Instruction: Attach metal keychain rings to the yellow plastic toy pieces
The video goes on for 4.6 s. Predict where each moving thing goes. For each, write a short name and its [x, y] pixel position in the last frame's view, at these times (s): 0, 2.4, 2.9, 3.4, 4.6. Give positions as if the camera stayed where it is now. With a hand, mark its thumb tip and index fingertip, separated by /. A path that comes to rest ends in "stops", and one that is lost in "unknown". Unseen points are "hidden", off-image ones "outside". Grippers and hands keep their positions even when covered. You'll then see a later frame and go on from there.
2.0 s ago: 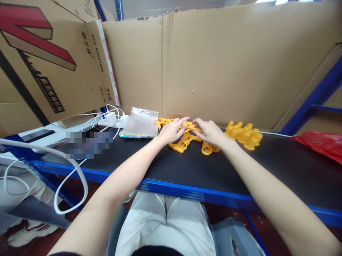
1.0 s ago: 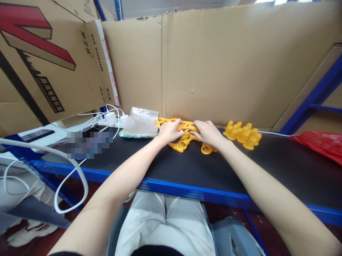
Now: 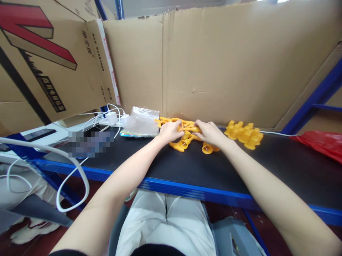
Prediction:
yellow T-handle corkscrew: [184, 128] [169, 122] [170, 116] hidden hidden
yellow bell-shaped plastic sleeve: [197, 129] [238, 128] hidden hidden hidden
yellow T-handle corkscrew: [195, 138] [195, 138] [195, 138] [192, 136] [190, 129]
yellow bell-shaped plastic sleeve: [184, 144] [184, 144] [184, 144] [184, 143] [192, 141]
left hand: [182, 132]/[181, 127] [171, 124]/[174, 123] [176, 127]/[174, 116] [175, 132]/[171, 122] [176, 129]/[174, 124]
right hand: [194, 132]/[194, 128] [234, 131]/[240, 134] [202, 134]/[203, 134] [186, 137]/[187, 141] [192, 131]/[193, 136]

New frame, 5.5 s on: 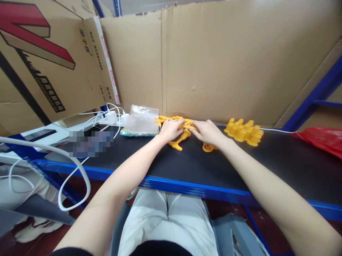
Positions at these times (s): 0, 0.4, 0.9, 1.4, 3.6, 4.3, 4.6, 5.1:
yellow T-handle corkscrew: [185, 126] [185, 127] [181, 127] [176, 126] [176, 110] [185, 118] hidden hidden
yellow bell-shaped plastic sleeve: [194, 129] [197, 128] [202, 126] [230, 127] [230, 125] hidden hidden hidden
yellow T-handle corkscrew: [175, 145] [175, 145] [175, 145] [175, 145] [175, 145] [175, 145] [177, 146] [187, 122]
yellow bell-shaped plastic sleeve: [185, 134] [185, 134] [185, 134] [185, 134] [185, 134] [185, 134] [186, 134] [196, 127]
left hand: [183, 129]/[184, 122] [183, 131]/[183, 125] [181, 130]/[180, 125] [177, 129]/[176, 125] [176, 118]/[181, 111] [179, 117]/[181, 116] [183, 142]/[180, 140] [187, 125]/[187, 124]
right hand: [191, 129]/[191, 127] [194, 130]/[194, 127] [199, 127]/[198, 125] [223, 127]/[226, 126] [224, 127]/[227, 127] [198, 131]/[198, 133] [191, 137]/[187, 132] [193, 129]/[192, 126]

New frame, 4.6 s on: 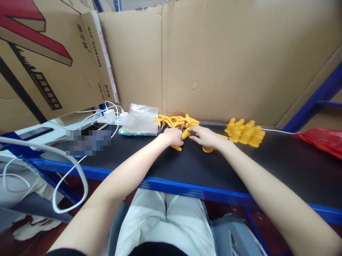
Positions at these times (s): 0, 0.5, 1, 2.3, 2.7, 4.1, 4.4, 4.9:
yellow T-handle corkscrew: [176, 146] [187, 121] [184, 124] [179, 123] [170, 116] hidden hidden hidden
yellow bell-shaped plastic sleeve: [185, 134] [196, 126] [198, 125] [204, 124] [205, 123] hidden hidden hidden
left hand: [182, 141]/[179, 139] [187, 125]/[187, 123] [182, 127]/[182, 121] [178, 126]/[179, 122] [175, 121]/[174, 116] [175, 127]/[177, 126] [175, 128]/[177, 127] [177, 129]/[175, 120]
right hand: [191, 136]/[187, 131] [193, 129]/[191, 125] [197, 127]/[196, 125] [199, 127]/[201, 124] [200, 125]/[202, 122] [221, 133]/[225, 136] [208, 140]/[211, 144] [214, 140]/[214, 142]

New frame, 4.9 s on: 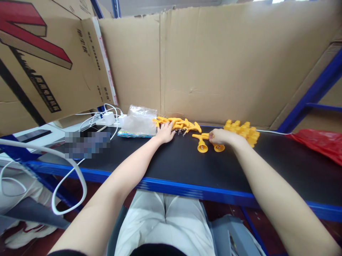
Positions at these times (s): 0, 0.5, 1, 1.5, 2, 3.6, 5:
yellow T-handle corkscrew: [210, 135] [189, 125] [183, 128] [183, 128] [184, 128] [169, 127] hidden
yellow bell-shaped plastic sleeve: [219, 146] [200, 127] [194, 130] [196, 128] [196, 127] [224, 131] hidden
yellow bell-shaped plastic sleeve: [203, 146] [203, 146] [203, 146] [203, 146] [203, 146] [203, 146] [211, 148]
left hand: [175, 131]/[174, 122] [185, 131]/[190, 120] [180, 131]/[181, 127] [183, 131]/[182, 127] [184, 131]/[182, 126] [170, 130]/[170, 124] [177, 130]/[174, 122]
right hand: [211, 142]/[211, 143] [198, 128]/[195, 124] [192, 130]/[192, 129] [194, 129]/[194, 128] [195, 130]/[193, 126] [216, 132]/[220, 134] [203, 142]/[202, 139]

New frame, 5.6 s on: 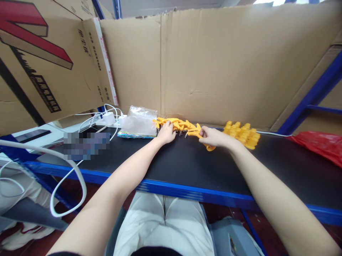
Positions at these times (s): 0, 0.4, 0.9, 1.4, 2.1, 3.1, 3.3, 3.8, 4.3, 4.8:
yellow T-handle corkscrew: [196, 134] [189, 127] [184, 124] [184, 128] [184, 130] [169, 121] [168, 118] [170, 119] hidden hidden
yellow bell-shaped plastic sleeve: [210, 146] [202, 131] [195, 129] [196, 129] [195, 131] [215, 130] [220, 136] [218, 139] stops
left hand: [174, 132]/[175, 127] [186, 131]/[189, 121] [182, 129]/[185, 120] [182, 131]/[182, 124] [182, 133]/[182, 127] [171, 128]/[172, 124] [172, 127]/[172, 120] [174, 128]/[174, 121] [171, 123]/[172, 118] [171, 133]/[174, 134]
right hand: [201, 140]/[202, 136] [199, 134]/[198, 131] [192, 130]/[190, 127] [193, 131]/[193, 128] [193, 133]/[193, 131] [212, 130]/[214, 129] [217, 133]/[218, 132] [220, 134]/[220, 134] [216, 133]/[219, 129] [218, 134]/[221, 134]

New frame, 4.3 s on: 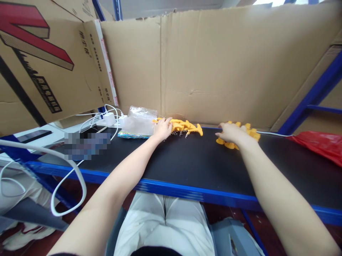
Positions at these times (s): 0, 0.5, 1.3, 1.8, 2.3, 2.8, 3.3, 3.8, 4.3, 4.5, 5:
yellow bell-shaped plastic sleeve: [220, 140] [220, 140] [216, 139] [214, 139] [204, 137] [201, 137] [197, 139] [195, 139] [196, 137] [195, 136] [195, 134]
yellow T-handle corkscrew: hidden [175, 142] [178, 142] [181, 143] [177, 139] [177, 139] [178, 139] [179, 139] [179, 136] stops
left hand: [171, 123]/[172, 118] [172, 133]/[174, 134] [180, 140]/[176, 141] [177, 143]/[179, 142] [175, 141]/[172, 141] [173, 142]/[173, 140] [175, 142]/[175, 139] [177, 142]/[177, 137] [177, 139]/[177, 135] stops
right hand: [216, 133]/[219, 129] [218, 134]/[222, 134] [218, 139]/[213, 133] [214, 139]/[209, 134] [203, 139]/[203, 134] [202, 141]/[203, 138] [199, 142]/[196, 139] [196, 142]/[192, 137] [198, 142]/[193, 133] [196, 141]/[194, 131] [196, 138]/[196, 132]

